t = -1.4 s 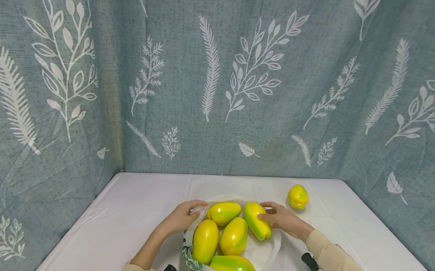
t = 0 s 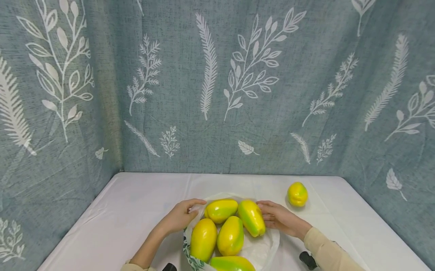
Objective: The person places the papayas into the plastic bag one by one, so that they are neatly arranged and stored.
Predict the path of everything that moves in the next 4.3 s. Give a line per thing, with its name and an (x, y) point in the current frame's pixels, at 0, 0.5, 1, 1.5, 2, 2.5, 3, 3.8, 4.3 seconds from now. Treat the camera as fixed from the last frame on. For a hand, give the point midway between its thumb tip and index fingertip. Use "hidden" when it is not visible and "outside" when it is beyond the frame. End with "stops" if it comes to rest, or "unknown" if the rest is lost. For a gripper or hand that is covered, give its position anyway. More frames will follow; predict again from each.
right hand: (248, 202) (256, 197) (273, 182) (296, 176) (307, 180) (310, 184) (303, 186) (292, 187) (296, 188)

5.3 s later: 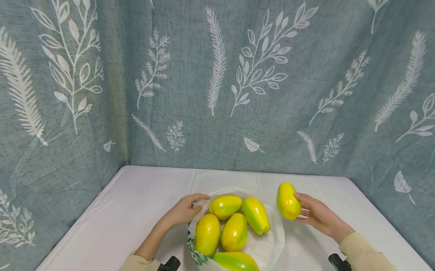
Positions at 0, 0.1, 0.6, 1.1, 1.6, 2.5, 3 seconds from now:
yellow-green papaya: (288, 201) (285, 203) (276, 217) (272, 225) (272, 230) (268, 239) (263, 245)
right hand: (283, 192) (280, 194) (272, 204) (268, 211) (268, 215) (264, 218) (261, 222)

